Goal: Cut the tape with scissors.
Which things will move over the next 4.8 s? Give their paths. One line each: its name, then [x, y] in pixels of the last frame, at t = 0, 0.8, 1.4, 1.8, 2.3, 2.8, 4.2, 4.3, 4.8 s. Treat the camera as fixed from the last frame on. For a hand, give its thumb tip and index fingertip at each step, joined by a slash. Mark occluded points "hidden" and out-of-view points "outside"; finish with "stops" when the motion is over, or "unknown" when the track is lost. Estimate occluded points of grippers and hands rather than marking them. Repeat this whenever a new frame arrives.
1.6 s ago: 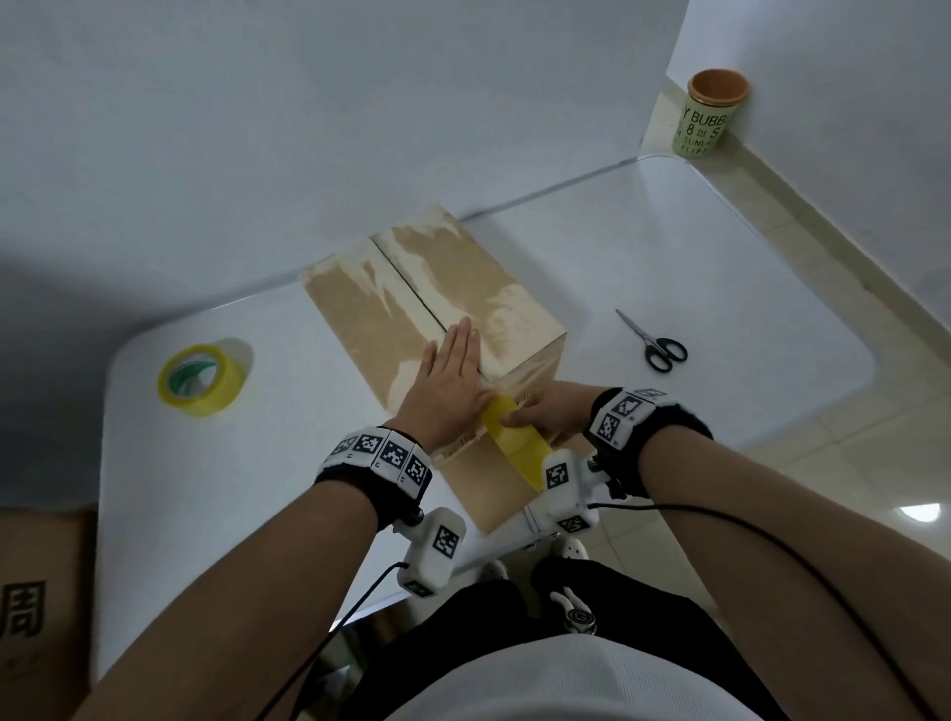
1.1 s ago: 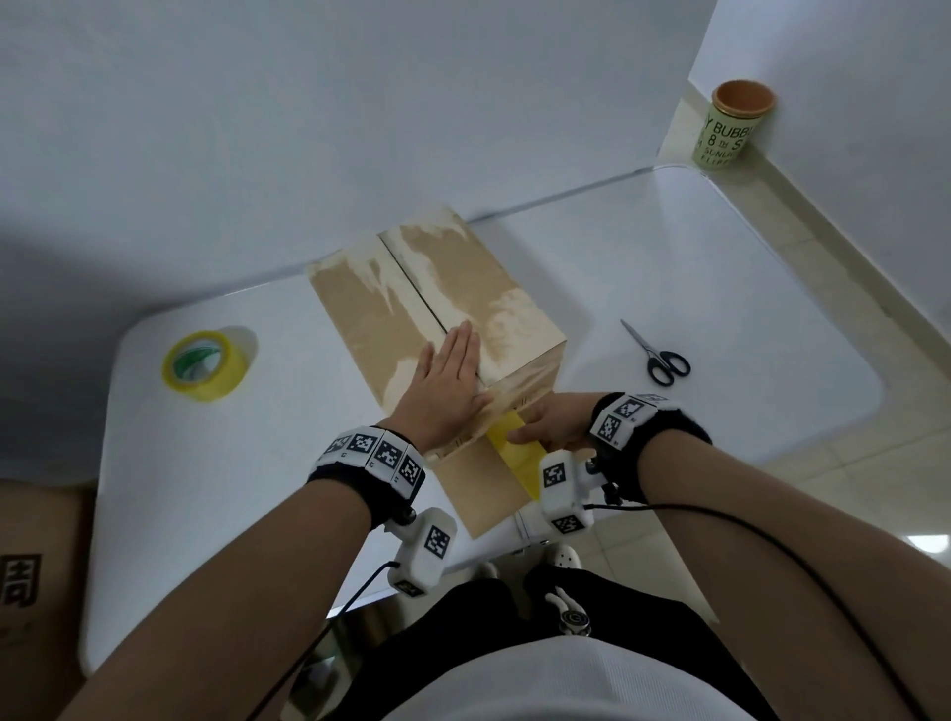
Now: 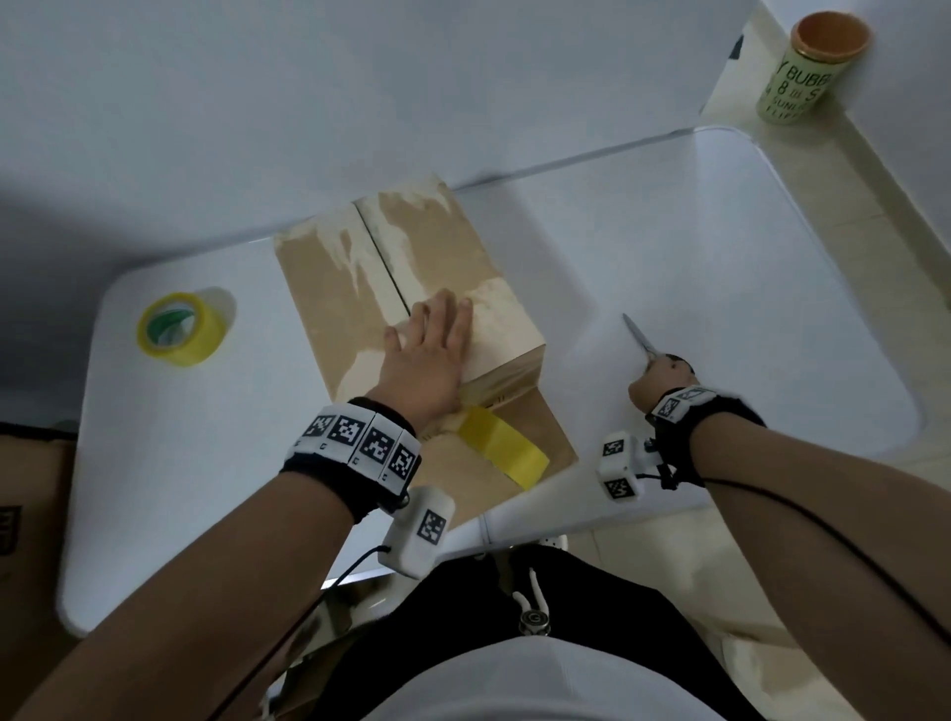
yellow tape roll: [502, 447] [502, 447] [502, 447] [503, 449] [511, 444] [488, 466] [447, 477] stops
black-handled scissors: [654, 352] [611, 397] [600, 364] [483, 295] [426, 379] [446, 377] [451, 404] [473, 436] [483, 452]
cardboard box: [412, 312] [412, 316] [412, 317] [411, 325] [411, 325] [413, 331] [441, 319] stops
left hand: [462, 397]/[461, 299] [463, 408]/[461, 302] [489, 373]/[468, 305] [447, 411]/[452, 441] [497, 445]/[492, 427] [469, 462]/[479, 435] [445, 444]/[447, 442] stops
right hand: [652, 372]/[666, 373] [619, 404]/[634, 389] [605, 377]/[618, 360] [502, 313]/[489, 286] [462, 393]/[450, 353] [469, 389]/[448, 343] [466, 415]/[476, 394] [479, 441]/[486, 436] [480, 464]/[503, 448]

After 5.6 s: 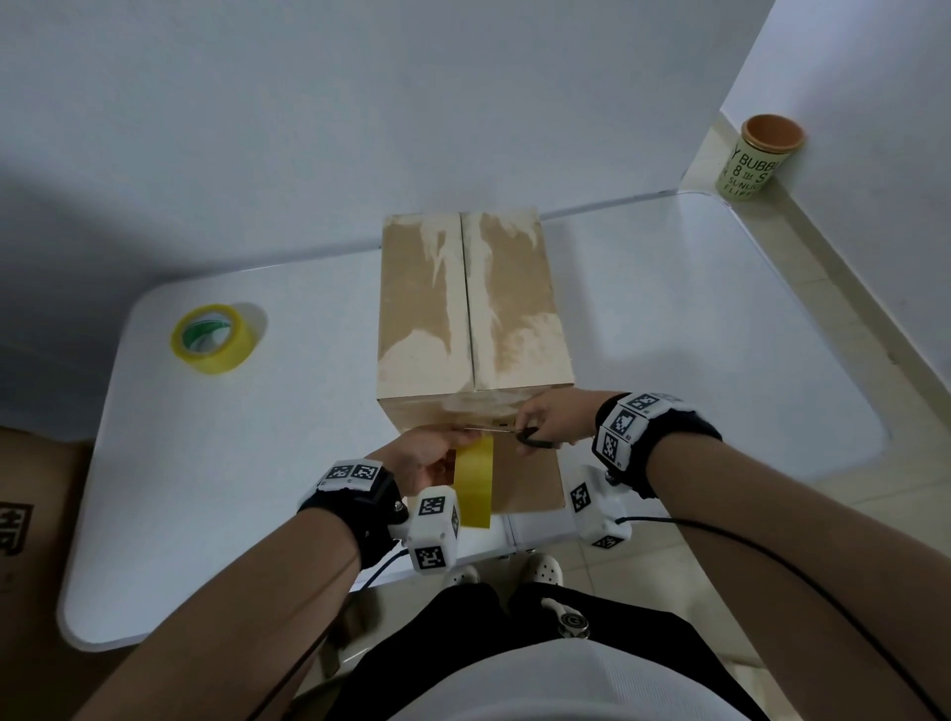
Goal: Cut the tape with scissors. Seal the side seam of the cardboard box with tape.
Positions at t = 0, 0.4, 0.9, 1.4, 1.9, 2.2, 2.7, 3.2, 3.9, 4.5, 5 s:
yellow tape roll: [474, 480] [474, 479] [455, 490] [453, 523] [487, 476] [576, 438] [687, 407] [688, 396] [673, 396] stops
black-handled scissors: [514, 434] [520, 435] [588, 453] [577, 423] [585, 433] [590, 432] [599, 432] stops
left hand: [482, 436]/[478, 441] [481, 438]/[479, 439] [476, 447]/[471, 451] [477, 489]/[480, 491] [510, 437]/[520, 443] [579, 400]/[597, 393] [631, 372]/[631, 331] [557, 311]/[572, 311] [470, 351]/[496, 335] [465, 356]/[499, 338] [468, 330]/[493, 322]
right hand: [514, 452]/[521, 438] [520, 452]/[520, 440] [588, 459]/[596, 454] [588, 427]/[595, 430] [593, 428]/[597, 441] [607, 358]/[578, 387] [670, 377]/[669, 371] [661, 389]/[647, 365] [497, 417]/[462, 401] [518, 443]/[498, 443] [607, 402]/[600, 402]

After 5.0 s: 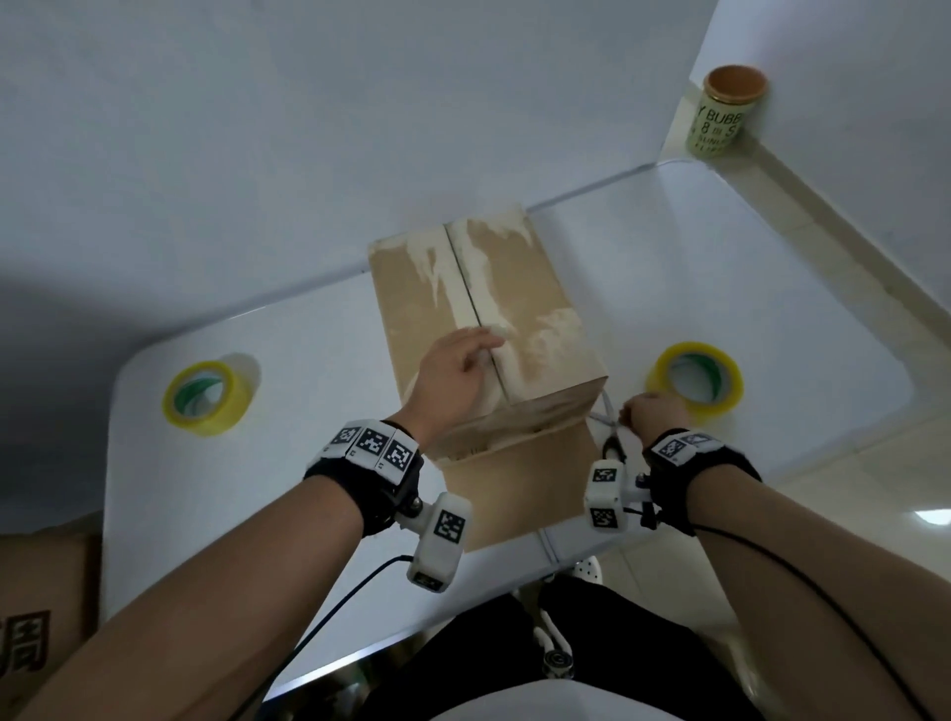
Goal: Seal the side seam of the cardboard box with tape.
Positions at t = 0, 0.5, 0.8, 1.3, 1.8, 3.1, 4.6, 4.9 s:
yellow tape roll: [695, 382] [700, 378] [699, 375] [620, 239] [532, 280] [504, 295] [482, 285] [475, 290]
left hand: [477, 351]/[502, 339] [543, 414]/[527, 321] [555, 407]/[535, 316] [513, 234]/[515, 234] [477, 230]/[497, 240] [478, 302]/[477, 252] [445, 252]/[441, 244] [443, 265]/[441, 272]
right hand: [630, 399]/[621, 399] [656, 409]/[672, 396] [668, 394]/[672, 407] [639, 218]/[631, 237] [530, 252]/[529, 266] [501, 234]/[496, 240] [491, 249]/[473, 258] [490, 258]/[470, 269]

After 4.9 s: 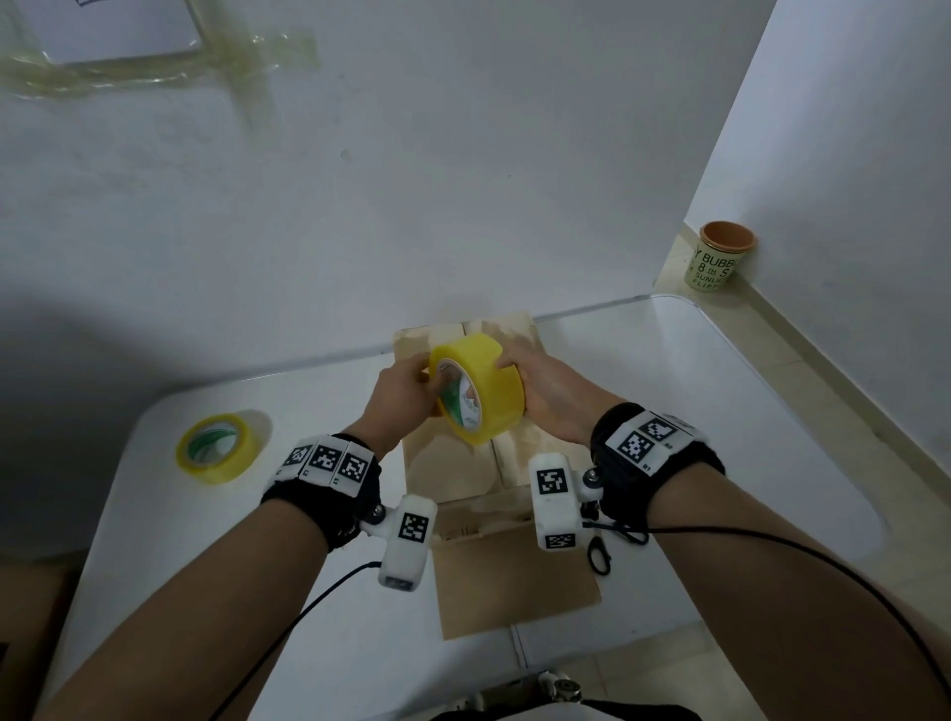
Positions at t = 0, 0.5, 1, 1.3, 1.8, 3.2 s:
yellow tape roll: [475, 387] [508, 413] [507, 418] [529, 438] [496, 498] [606, 470]
left hand: [453, 362]/[450, 367] [494, 381]/[492, 376] [463, 372]/[461, 376] [441, 397]/[445, 404] [410, 444]/[404, 453] [398, 516]/[386, 516]
right hand: [491, 362]/[474, 368] [487, 372]/[479, 392] [463, 401]/[483, 407] [477, 423]/[521, 432] [462, 470]/[476, 506] [560, 467]/[572, 483]

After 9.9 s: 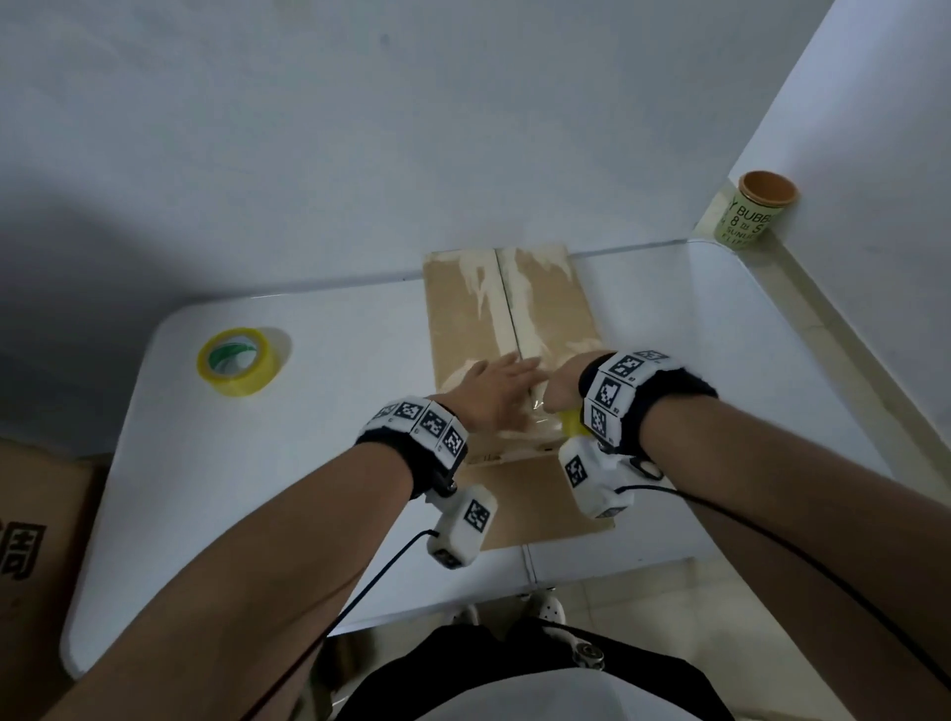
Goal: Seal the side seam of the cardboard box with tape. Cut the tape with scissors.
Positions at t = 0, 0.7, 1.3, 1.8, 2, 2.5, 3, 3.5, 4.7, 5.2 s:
yellow tape roll: [574, 421] [600, 426] [690, 382] [685, 400] [708, 374] [689, 370] [659, 385] [668, 414] [680, 369] [698, 366]
left hand: [533, 425]/[548, 367] [537, 427]/[589, 360] [537, 430]/[593, 361] [533, 426]/[590, 361] [534, 427]/[591, 361] [531, 427]/[589, 359] [606, 387]/[620, 337] [641, 398]/[605, 376] [683, 386]/[663, 382] [684, 385]/[683, 381]
right hand: [558, 392]/[565, 383] [585, 440]/[607, 412] [668, 402]/[684, 403] [674, 405]/[687, 396] [665, 389]/[688, 398] [650, 388]/[676, 392] [640, 387]/[667, 377] [655, 407]/[663, 396] [683, 371]/[686, 371] [661, 457]/[658, 441]

